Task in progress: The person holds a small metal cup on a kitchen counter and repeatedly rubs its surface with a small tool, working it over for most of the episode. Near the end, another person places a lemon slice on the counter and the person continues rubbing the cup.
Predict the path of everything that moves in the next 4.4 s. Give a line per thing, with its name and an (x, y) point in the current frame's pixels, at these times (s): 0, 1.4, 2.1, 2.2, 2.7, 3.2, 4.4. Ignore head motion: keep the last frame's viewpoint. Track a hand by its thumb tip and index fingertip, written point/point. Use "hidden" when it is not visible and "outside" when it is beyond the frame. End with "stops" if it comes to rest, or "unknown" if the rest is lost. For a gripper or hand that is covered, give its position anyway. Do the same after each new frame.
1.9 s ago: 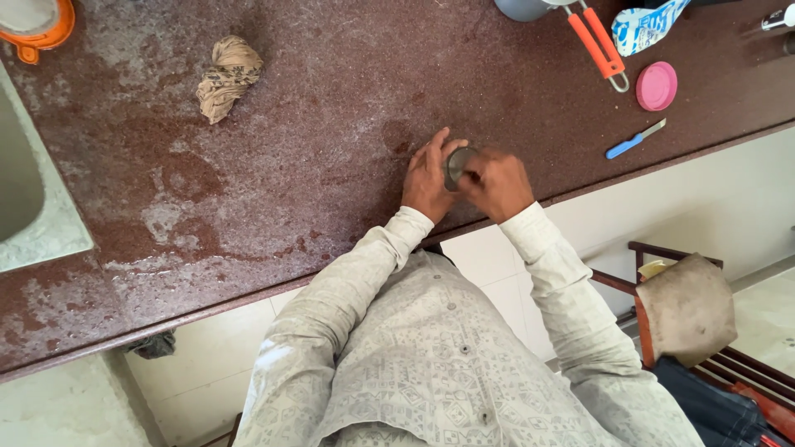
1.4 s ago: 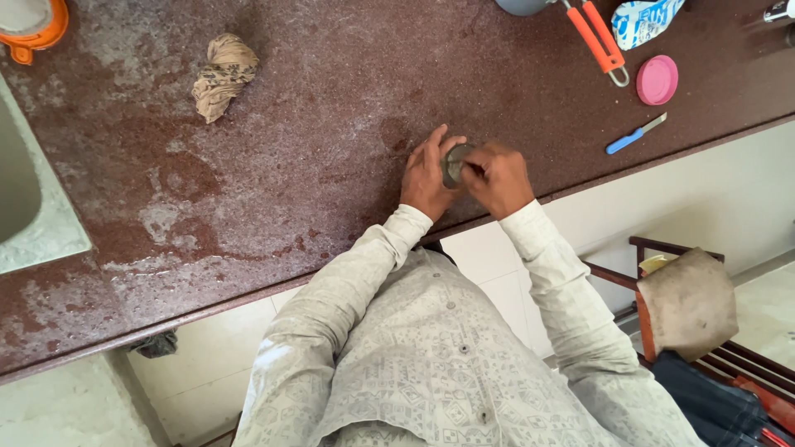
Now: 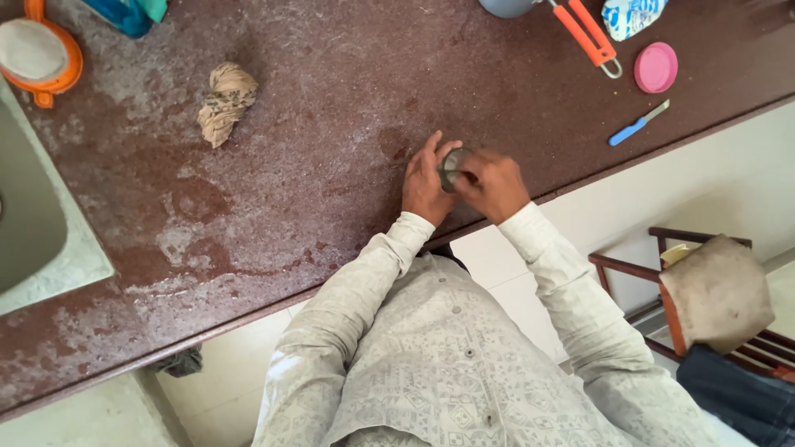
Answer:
left hand: (468, 185)/(438, 134) (464, 187)/(436, 136) (465, 190)/(437, 137) (465, 189)/(437, 139) (471, 191)/(439, 137) (462, 190)/(437, 137) (464, 192)/(441, 151)
right hand: (458, 180)/(460, 166) (464, 177)/(469, 168) (462, 179)/(464, 171) (467, 180)/(469, 172) (471, 186)/(473, 178) (460, 185)/(460, 175) (472, 194)/(475, 189)

